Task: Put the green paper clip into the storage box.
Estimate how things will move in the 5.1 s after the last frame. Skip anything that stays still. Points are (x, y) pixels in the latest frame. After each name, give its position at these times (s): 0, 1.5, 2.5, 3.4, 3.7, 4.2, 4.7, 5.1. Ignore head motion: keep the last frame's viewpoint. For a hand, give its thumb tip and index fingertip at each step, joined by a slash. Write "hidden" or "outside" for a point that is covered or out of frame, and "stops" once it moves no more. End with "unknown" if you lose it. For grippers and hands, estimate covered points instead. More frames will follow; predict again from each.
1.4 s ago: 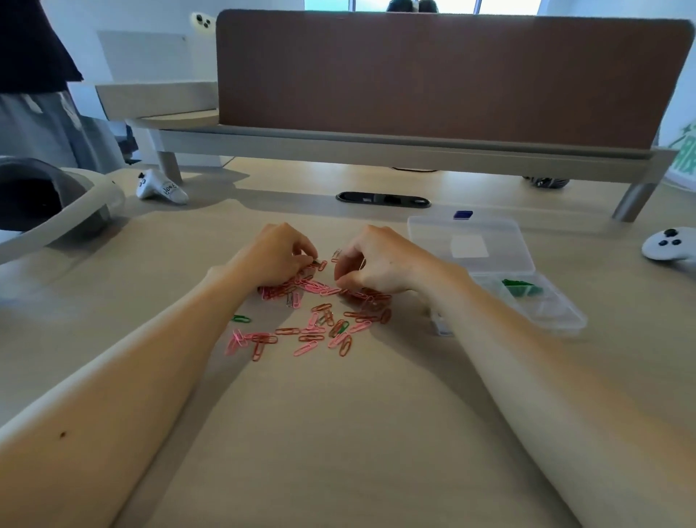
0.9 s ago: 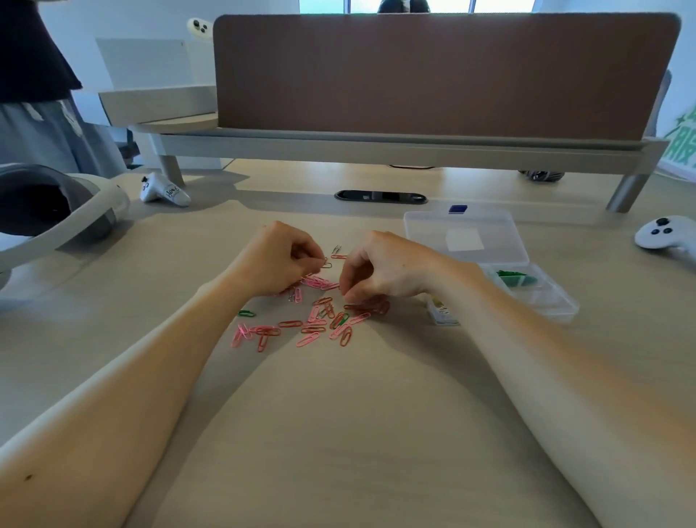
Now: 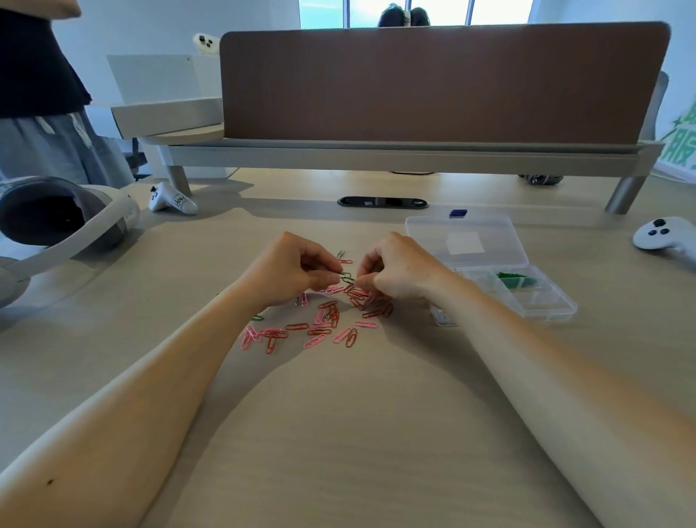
green paper clips: (258, 318) (258, 318) (258, 318) (233, 309) (236, 310) (236, 308) (228, 284) (234, 276)
green paper clips: (349, 280) (311, 282) (273, 284) (259, 298) (254, 302) (258, 301) (253, 299) (259, 295)
left hand: (336, 281)/(339, 270) (230, 281)/(233, 276) (241, 293)/(247, 289) (234, 307)/(244, 299) (237, 310)/(246, 305) (235, 310)/(238, 304) (226, 289)/(233, 281) (231, 281)/(239, 276)
right hand: (355, 281)/(356, 284) (314, 286)/(313, 287) (277, 284)/(271, 284) (261, 300)/(258, 294) (256, 300)/(254, 295) (265, 298)/(263, 298) (258, 300)/(249, 296) (269, 292)/(262, 295)

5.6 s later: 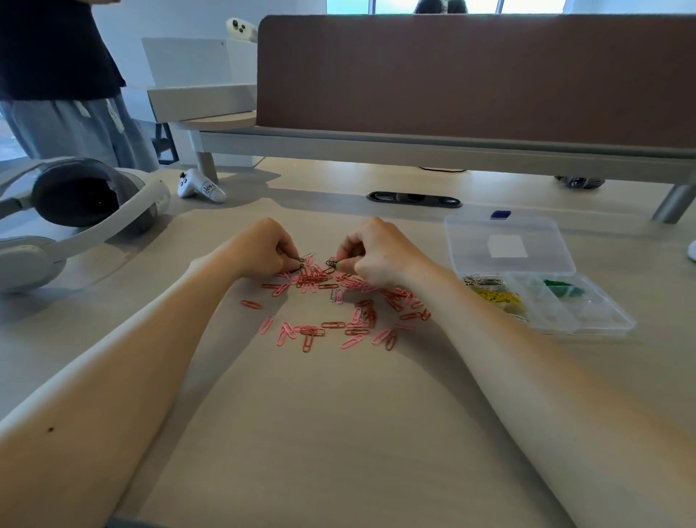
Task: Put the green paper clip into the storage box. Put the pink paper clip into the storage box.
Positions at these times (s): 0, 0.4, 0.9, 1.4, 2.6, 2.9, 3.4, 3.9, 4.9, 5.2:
green paper clips: (300, 265) (301, 265) (344, 247) (517, 258) (557, 288) hidden hidden hidden hidden hidden
green paper clips: (332, 263) (336, 266) (369, 254) (544, 267) (569, 291) hidden hidden hidden hidden hidden
silver paper clips: hidden hidden hidden hidden hidden hidden hidden hidden (371, 317) (375, 274)
left hand: (297, 263)/(298, 259) (297, 268)/(295, 269) (336, 252)/(339, 257) (511, 260)/(514, 262) (545, 263)/(550, 261) (461, 252)/(462, 250) (394, 282)/(393, 278) (358, 284)/(352, 277) (331, 287)/(332, 289) (330, 259)/(337, 253)
right hand: (339, 266)/(337, 268) (343, 268)/(341, 269) (376, 257)/(374, 259) (550, 273)/(552, 274) (576, 281)/(568, 280) (523, 262)/(517, 261) (419, 275)/(421, 271) (394, 275)/(395, 274) (371, 312)/(377, 313) (379, 275)/(375, 265)

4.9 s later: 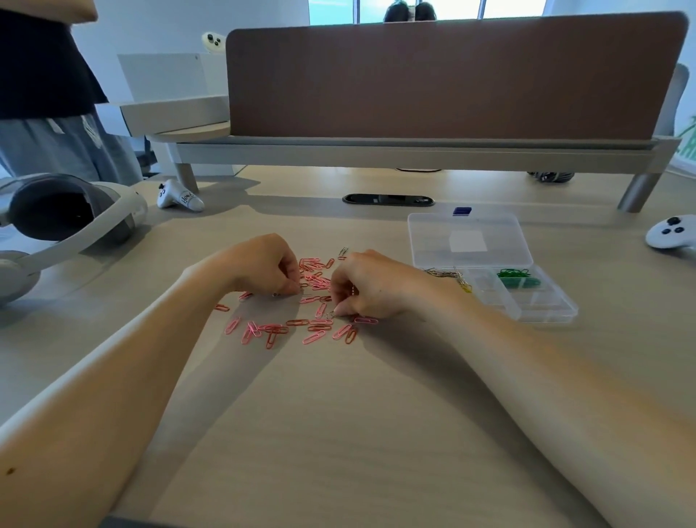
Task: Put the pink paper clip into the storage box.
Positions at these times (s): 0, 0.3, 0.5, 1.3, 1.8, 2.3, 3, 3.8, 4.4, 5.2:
clear plastic storage box: (487, 268) (487, 268) (487, 268) (487, 268) (487, 268) (487, 268) (487, 268) (487, 268) (487, 268) (478, 256)
silver paper clips: (333, 314) (335, 272) (329, 261) (387, 237) (445, 257) (442, 274) hidden hidden hidden hidden
silver paper clip: hidden hidden hidden (346, 254) (434, 252) (434, 273) hidden hidden hidden hidden
left hand: (296, 287)/(297, 289) (293, 260)/(299, 254) (322, 255)/(328, 248) (350, 247)/(343, 248) (427, 249)/(430, 245) (400, 247)/(404, 245) (262, 276)/(259, 271) (255, 259)/(254, 252) (434, 280)/(435, 269) (387, 272)/(383, 267)
right hand: (333, 308)/(337, 309) (339, 273)/(334, 263) (334, 259)/(329, 250) (391, 239)/(390, 241) (451, 260)/(449, 259) (447, 262)/(440, 259) (349, 269)/(346, 264) (283, 261)/(285, 260) (445, 271)/(450, 272) (439, 278)/(435, 275)

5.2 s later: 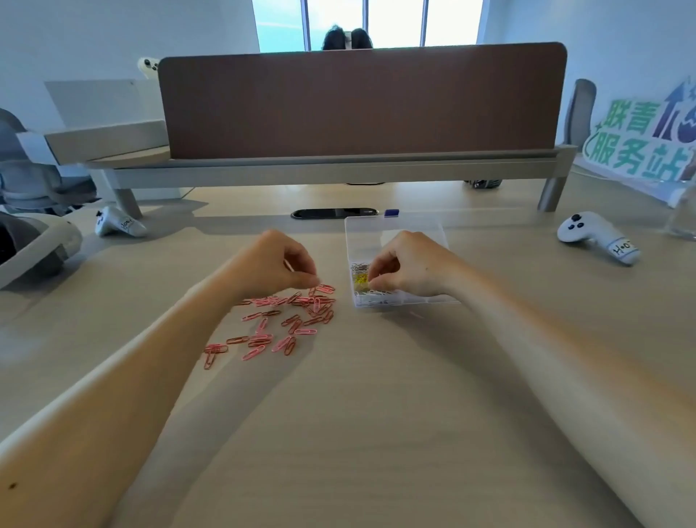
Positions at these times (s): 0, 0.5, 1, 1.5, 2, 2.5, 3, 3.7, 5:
red paper clips: hidden (302, 324) (303, 314) (302, 315) (297, 317) (299, 308) (297, 298) (431, 255) hidden
red paper clips: hidden (316, 320) (321, 319) (310, 321) (306, 321) (311, 320) (313, 312) (435, 264) hidden
left hand: (321, 283)/(317, 279) (298, 323)/(298, 318) (304, 320)/(308, 309) (297, 323)/(300, 320) (291, 320)/(292, 322) (292, 311)/(290, 313) (290, 298)/(291, 303) (425, 254)/(426, 257) (277, 294)/(280, 286)
right hand: (370, 285)/(367, 282) (320, 317)/(313, 308) (321, 316)/(321, 313) (312, 317)/(299, 309) (316, 313)/(307, 314) (327, 311)/(319, 314) (336, 308)/(325, 310) (437, 265)/(431, 264) (331, 284)/(326, 277)

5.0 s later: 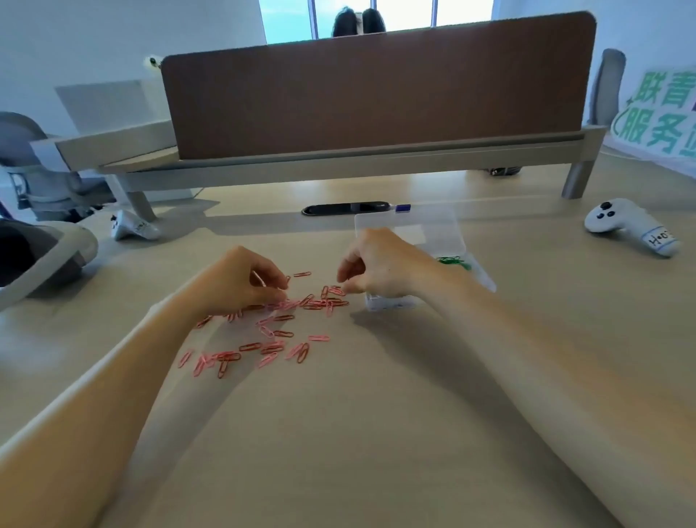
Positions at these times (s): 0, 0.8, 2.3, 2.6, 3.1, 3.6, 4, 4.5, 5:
red paper clips: hidden (307, 306) (307, 304) (294, 276) (302, 272) (300, 275) (300, 269) (333, 259) (443, 249)
red paper clips: hidden (325, 300) (330, 309) (327, 310) (317, 275) (316, 290) (315, 287) (361, 254) (460, 250)
left hand: (287, 298)/(289, 289) (303, 302)/(303, 302) (301, 302)/(302, 301) (293, 280)/(296, 285) (300, 270)/(300, 265) (299, 272)/(297, 274) (297, 267)/(296, 270) (328, 262)/(332, 259) (435, 250)/(437, 248)
right hand: (341, 286)/(336, 279) (327, 302)/(327, 293) (337, 309)/(332, 307) (338, 307)/(337, 308) (326, 280)/(317, 274) (323, 291)/(315, 289) (323, 288)/(318, 287) (366, 257)/(364, 261) (462, 256)/(462, 256)

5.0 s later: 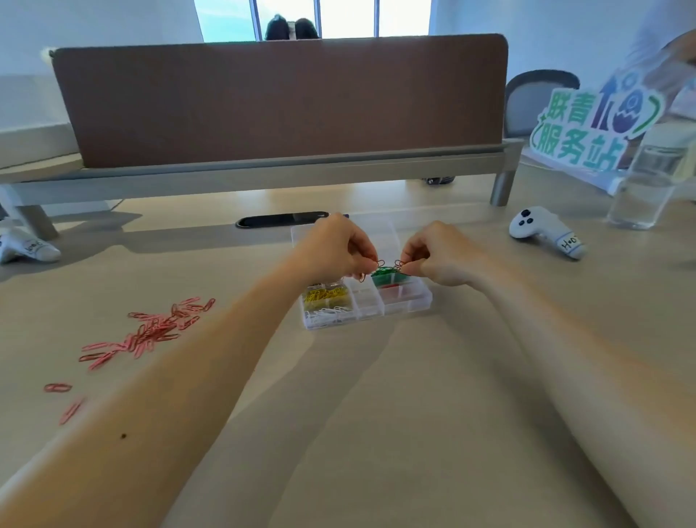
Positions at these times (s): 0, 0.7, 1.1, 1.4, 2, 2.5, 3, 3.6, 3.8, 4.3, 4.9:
red paper clips: (380, 263) (393, 270) (394, 269) (395, 289) hidden hidden hidden hidden hidden hidden hidden
red paper clips: (398, 263) (400, 274) (401, 267) (400, 289) hidden hidden hidden hidden hidden hidden hidden
red paper clip: hidden hidden hidden hidden hidden (216, 292) (178, 310) (185, 306) (201, 301) (214, 295) hidden
red paper clips: (274, 308) (274, 308) (274, 308) (274, 308) (274, 308) (271, 312) (252, 326) (224, 303) (218, 297) (226, 300) hidden
left hand: (373, 265)/(375, 262) (393, 266)/(396, 259) (388, 263)/(394, 259) (344, 255)/(347, 254) (215, 295)/(206, 298) (210, 292)/(208, 294) (167, 310)/(173, 308) (176, 310)/(182, 304) (192, 305)/(200, 296) (207, 297)/(210, 294) (199, 271)/(206, 269)
right hand: (401, 269)/(400, 269) (403, 277)/(397, 269) (403, 260)/(398, 259) (365, 253)/(368, 258) (265, 296)/(267, 292) (269, 306)/(265, 309) (251, 336)/(257, 332) (233, 311)/(229, 313) (220, 307)/(220, 308) (220, 299)/(208, 302) (231, 283)/(232, 287)

